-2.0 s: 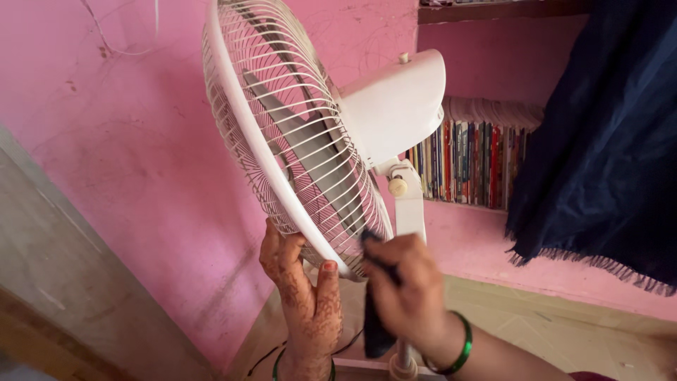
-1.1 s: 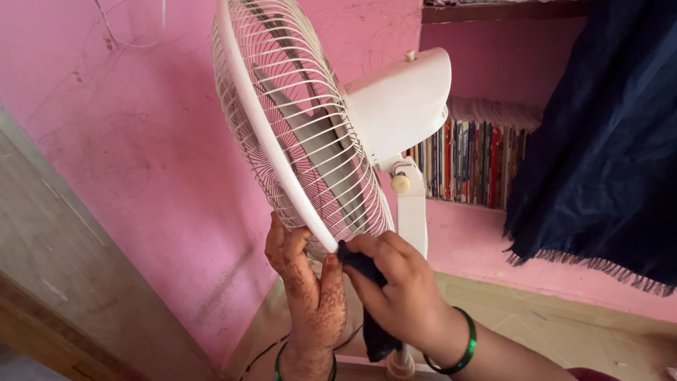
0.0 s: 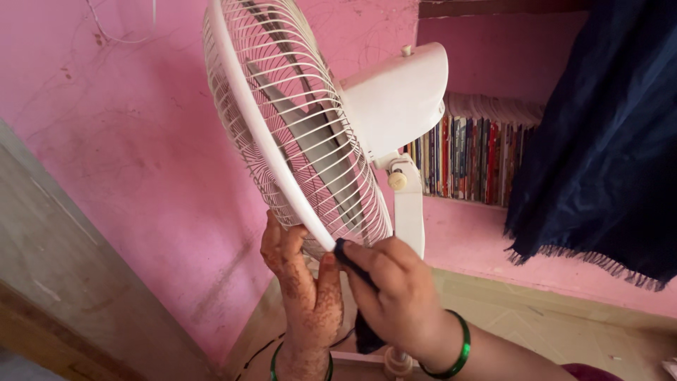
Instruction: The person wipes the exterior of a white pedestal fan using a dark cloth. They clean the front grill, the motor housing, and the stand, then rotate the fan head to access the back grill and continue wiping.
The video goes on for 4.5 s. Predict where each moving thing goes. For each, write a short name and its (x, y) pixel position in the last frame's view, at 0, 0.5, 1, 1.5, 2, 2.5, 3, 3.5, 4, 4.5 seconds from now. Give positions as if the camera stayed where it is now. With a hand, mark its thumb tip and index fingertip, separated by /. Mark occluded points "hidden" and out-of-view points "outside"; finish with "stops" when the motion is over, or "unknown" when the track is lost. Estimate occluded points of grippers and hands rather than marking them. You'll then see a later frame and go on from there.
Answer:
dark cloth: (364, 291) (363, 290) (368, 289) (381, 301) (374, 300) (370, 297) (382, 313) (385, 287) (356, 281) (360, 295)
right hand: (350, 267)/(349, 244) (349, 270)/(340, 240) (362, 267)/(347, 241) (371, 274)/(354, 248) (363, 279)/(345, 246) (357, 275)/(343, 240) (359, 276)/(342, 252) (377, 260)/(378, 235) (355, 279)/(345, 257) (357, 289)/(347, 276)

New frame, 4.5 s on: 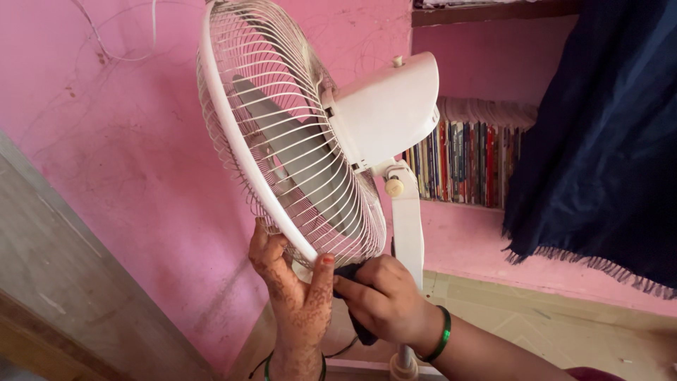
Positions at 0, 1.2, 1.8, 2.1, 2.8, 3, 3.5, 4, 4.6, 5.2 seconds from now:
dark cloth: (357, 298) (382, 240) (379, 233) (378, 232) (368, 280) (380, 244) (374, 272) (378, 235) (397, 283) (440, 253)
left hand: (329, 254)/(290, 228) (328, 255)/(285, 230) (328, 254)/(288, 231) (325, 252)/(286, 230) (321, 254)/(268, 233) (320, 251)/(269, 233) stops
right hand: (354, 293)/(343, 279) (377, 197)/(372, 182) (377, 189)/(369, 175) (376, 183)/(368, 170) (360, 260)/(370, 244) (367, 208)/(372, 197) (379, 238)/(381, 220) (377, 201)/(366, 186) (394, 251)/(389, 241) (441, 210)/(442, 209)

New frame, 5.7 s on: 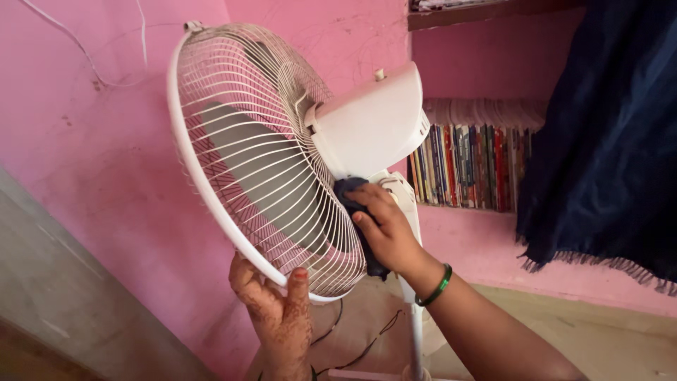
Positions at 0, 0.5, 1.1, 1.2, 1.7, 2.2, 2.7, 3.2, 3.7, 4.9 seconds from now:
white pedestal fan: (333, 149) (334, 148) (329, 150) (325, 150) (329, 145) (330, 145) (334, 144) (332, 144) (337, 147) (340, 171)
dark cloth: (362, 222) (364, 224) (396, 258) (403, 270) (373, 234) (378, 241) (373, 255) (354, 215) (400, 246) (178, 95)
left hand: (302, 273)/(251, 250) (290, 273)/(242, 254) (286, 275)/(240, 255) (283, 274)/(237, 256) (308, 271)/(233, 250) (313, 274)/(241, 252) (313, 275)/(256, 246) (320, 274)/(259, 249) (302, 273)/(238, 247) (218, 166)/(185, 83)
right hand: (356, 215)/(350, 195) (363, 227)/(359, 199) (386, 231)/(362, 216) (390, 240)/(371, 227) (367, 221)/(355, 193) (386, 238)/(374, 201) (383, 259)/(377, 222) (374, 240)/(355, 213) (415, 240)/(407, 210) (221, 125)/(166, 113)

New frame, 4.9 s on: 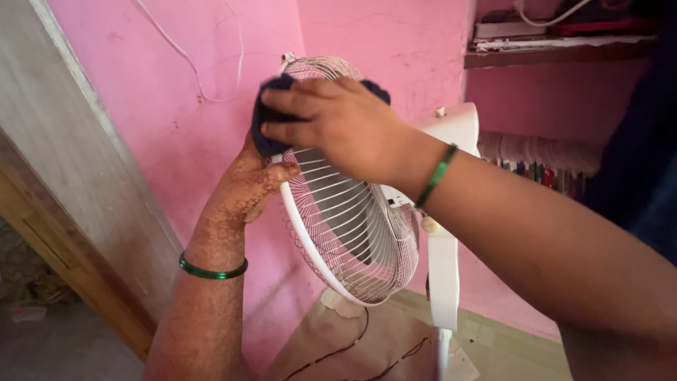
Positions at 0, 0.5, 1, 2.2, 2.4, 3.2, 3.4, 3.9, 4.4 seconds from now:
white pedestal fan: (389, 188) (393, 178) (393, 180) (396, 185) (399, 181) (397, 178) (400, 175) (402, 181) (399, 172)
dark cloth: (277, 114) (366, 165) (290, 155) (302, 146) (309, 133) (289, 111) (329, 108) (352, 113) (323, 92)
left hand: (291, 172)/(273, 103) (281, 175)/(266, 105) (299, 186)/(265, 110) stops
right hand: (303, 140)/(267, 127) (381, 171)/(342, 150) (307, 166)/(283, 151) (305, 145)/(275, 140) (323, 138)/(299, 139) (267, 94)/(262, 96) (311, 96)/(294, 88) (344, 98)/(338, 82) (307, 79)/(298, 67)

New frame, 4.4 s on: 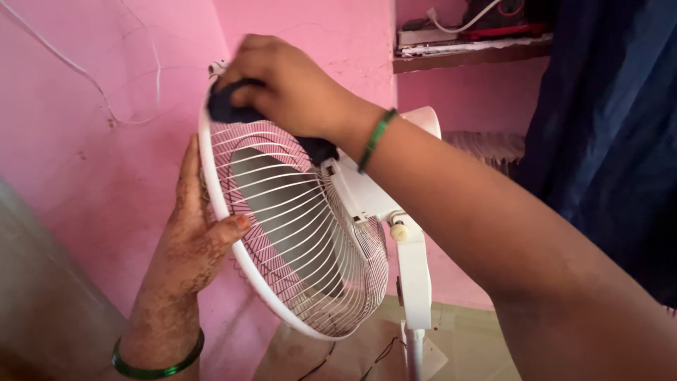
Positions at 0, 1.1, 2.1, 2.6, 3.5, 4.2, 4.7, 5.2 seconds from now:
dark cloth: (259, 112) (269, 109) (264, 92) (296, 127) (300, 123) (320, 176) (318, 154) (319, 114)
right hand: (239, 99)/(225, 87) (256, 90)/(249, 77) (247, 65)/(242, 53) (298, 108)/(290, 95) (305, 102)/(305, 98) (322, 141)/(301, 119) (315, 118)/(295, 108) (325, 86)/(309, 73)

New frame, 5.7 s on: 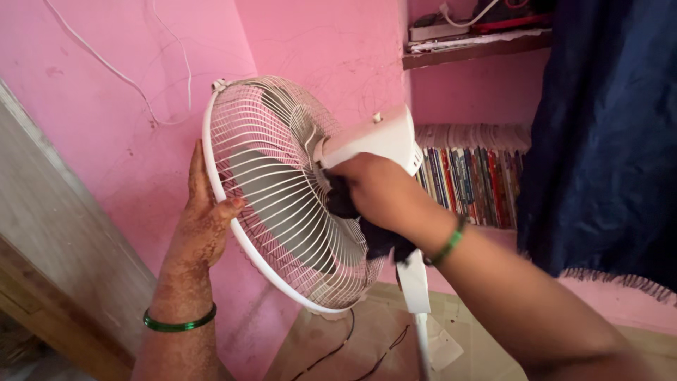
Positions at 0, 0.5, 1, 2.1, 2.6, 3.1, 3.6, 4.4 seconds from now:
white pedestal fan: (340, 180) (349, 187) (349, 187) (337, 184) (341, 187) (361, 184) (358, 183) (344, 184)
dark cloth: (365, 220) (456, 293) (455, 323) (527, 294) (521, 294) (527, 298) (511, 329) (431, 378)
left hand: (243, 202)/(206, 139) (361, 289)/(344, 264) (435, 281)/(433, 281) (420, 268)/(391, 255) (423, 275)/(395, 258) (419, 284)/(395, 251) (417, 282)/(391, 250) (410, 285)/(388, 250)
right hand: (352, 180)/(331, 169) (465, 254)/(456, 242) (466, 284)/(459, 298) (539, 257)/(530, 258) (532, 253)/(522, 257) (541, 254)/(534, 256) (479, 292)/(483, 267) (400, 362)/(396, 349)

